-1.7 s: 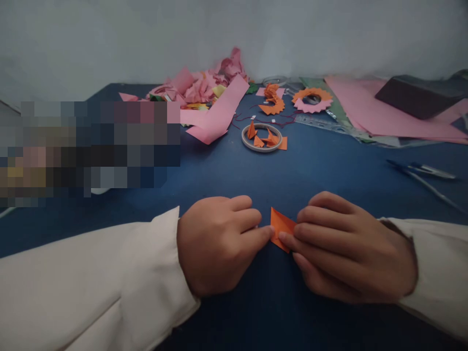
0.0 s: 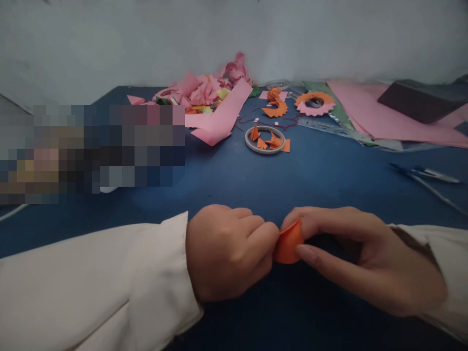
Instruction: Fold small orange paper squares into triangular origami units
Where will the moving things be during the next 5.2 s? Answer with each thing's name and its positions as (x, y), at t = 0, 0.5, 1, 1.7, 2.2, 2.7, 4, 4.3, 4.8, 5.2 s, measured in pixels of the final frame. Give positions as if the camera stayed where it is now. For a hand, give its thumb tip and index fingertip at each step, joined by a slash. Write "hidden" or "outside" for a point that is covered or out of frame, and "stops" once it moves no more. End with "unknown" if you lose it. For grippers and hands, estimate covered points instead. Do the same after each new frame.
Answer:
small folded orange paper: (289, 244) (288, 252) (286, 234) (283, 221) stops
left hand: (270, 244)/(267, 246) (273, 229)/(275, 242) (272, 232)/(269, 246) (276, 228)/(277, 225) (272, 234)/(286, 220) (269, 234)/(286, 220) (273, 228)/(278, 221) (275, 234)/(281, 226) (278, 229)/(284, 226) (272, 230)/(287, 224)
right hand: (299, 247)/(295, 261) (299, 269)/(307, 287) (301, 228)/(310, 245) (292, 218)/(312, 237) (292, 221)/(297, 228) (293, 229)/(291, 223) (296, 233)/(286, 218) (296, 230)/(283, 217) (295, 231)/(280, 213) (299, 215)/(286, 200)

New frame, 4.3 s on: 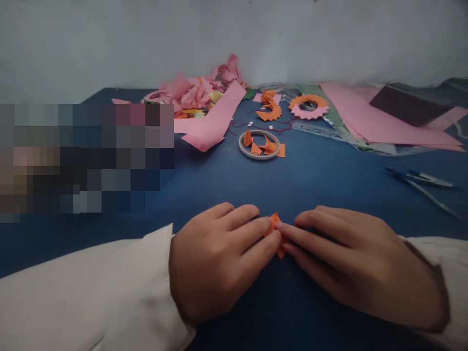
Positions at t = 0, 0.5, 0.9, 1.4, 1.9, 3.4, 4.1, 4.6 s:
left hand: (273, 254)/(279, 242) (275, 248)/(281, 242) (268, 249)/(285, 239) (265, 248)/(285, 240) (271, 254)/(284, 246) (275, 263)/(296, 257) (276, 273)/(296, 260) (275, 276)/(295, 263)
right hand: (294, 246)/(280, 231) (293, 248)/(277, 227) (297, 230)/(283, 212) (298, 233)/(285, 228) (295, 238)/(280, 223) (298, 240)/(272, 219) (308, 243)/(276, 229) (307, 237)/(281, 227)

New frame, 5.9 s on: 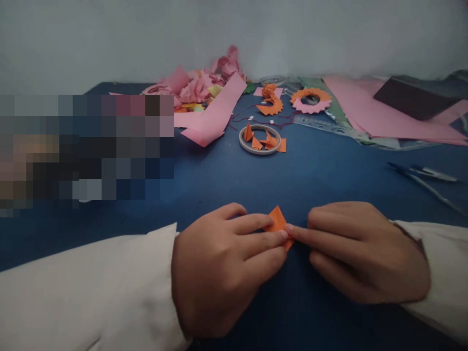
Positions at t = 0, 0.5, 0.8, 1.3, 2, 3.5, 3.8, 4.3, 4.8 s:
small folded orange paper: (279, 226) (282, 228) (284, 229) (284, 226) (287, 231) (277, 228) (278, 227) (277, 228) (277, 224)
left hand: (275, 269)/(293, 258) (273, 259)/(278, 259) (274, 260)/(278, 260) (270, 251)/(300, 230) (270, 253)/(290, 244) (267, 230)/(269, 215) (269, 229)/(271, 215) (263, 230)/(271, 224) (265, 231)/(267, 217)
right hand: (309, 246)/(297, 246) (310, 270)/(288, 258) (298, 273)/(303, 251) (296, 266)/(295, 247) (295, 240)/(291, 236) (297, 243)/(287, 240) (298, 243)/(289, 239) (297, 241)/(288, 239) (290, 220)/(299, 229)

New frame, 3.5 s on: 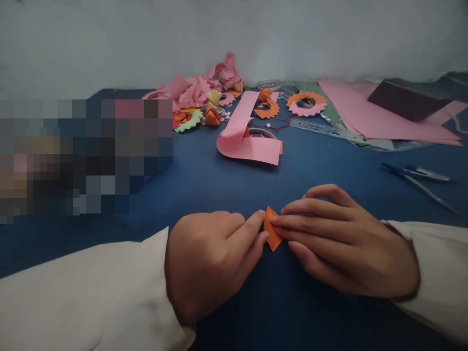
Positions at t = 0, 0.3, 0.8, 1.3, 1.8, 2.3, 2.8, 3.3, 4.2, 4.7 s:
left hand: (263, 232)/(265, 217) (264, 230)/(267, 217) (259, 232)/(267, 226) (261, 233)/(263, 219) (265, 235)/(266, 214) (266, 239)/(264, 213) (275, 244)/(254, 239) (260, 235)/(249, 258) (272, 236)/(268, 230) (270, 239)/(270, 229)
right hand: (291, 244)/(283, 241) (293, 244)/(284, 241) (291, 242)/(284, 241) (285, 221)/(294, 230) (287, 222)/(295, 231) (286, 224)/(280, 217) (284, 239)/(280, 232) (283, 251)/(288, 243) (284, 251)/(279, 243) (288, 255)/(292, 253)

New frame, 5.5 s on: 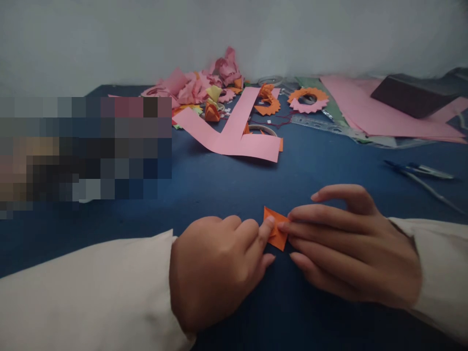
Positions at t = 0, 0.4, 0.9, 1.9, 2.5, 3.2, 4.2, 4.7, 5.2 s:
left hand: (271, 252)/(270, 226) (271, 252)/(274, 228) (264, 232)/(264, 217) (266, 232)/(266, 217) (267, 236)/(267, 220) (263, 239)/(267, 226) (263, 242)/(272, 214) (257, 234)/(269, 213) (255, 235)/(266, 218)
right hand: (290, 252)/(298, 252) (292, 252)/(298, 252) (290, 252)/(294, 251) (292, 254)/(297, 254) (292, 254)/(295, 254) (293, 252)/(297, 257) (287, 246)/(283, 241) (286, 246)/(286, 247) (287, 247)/(288, 250)

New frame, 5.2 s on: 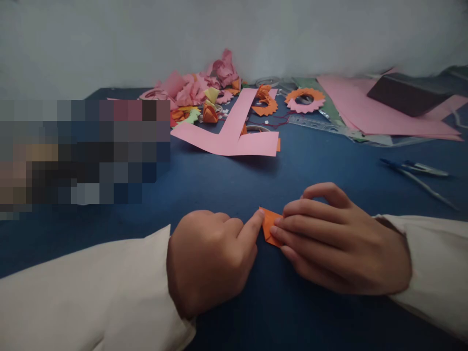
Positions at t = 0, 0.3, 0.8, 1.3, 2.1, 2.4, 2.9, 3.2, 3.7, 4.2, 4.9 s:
small folded orange paper: (271, 226) (272, 227) (272, 226) (271, 226) (271, 227) (276, 226) (276, 210) (273, 207) (271, 213) (264, 225) (266, 232)
left hand: (252, 235)/(263, 217) (245, 227)/(260, 206) (250, 234)/(260, 214) (252, 246)/(264, 228) (275, 239)/(259, 232) (286, 243)/(259, 229) (258, 209)/(260, 224) (276, 203)/(269, 215) (280, 209)/(271, 233) (280, 220)/(274, 240) (282, 228)/(276, 251)
right hand: (284, 245)/(285, 249) (285, 244)/(285, 245) (284, 245)/(281, 245) (285, 246)/(285, 248) (281, 217)/(289, 227) (282, 222)/(283, 232) (292, 210)/(285, 216) (287, 207)/(282, 212) (286, 222)/(269, 197) (284, 233)/(268, 213) (284, 239)/(279, 223)

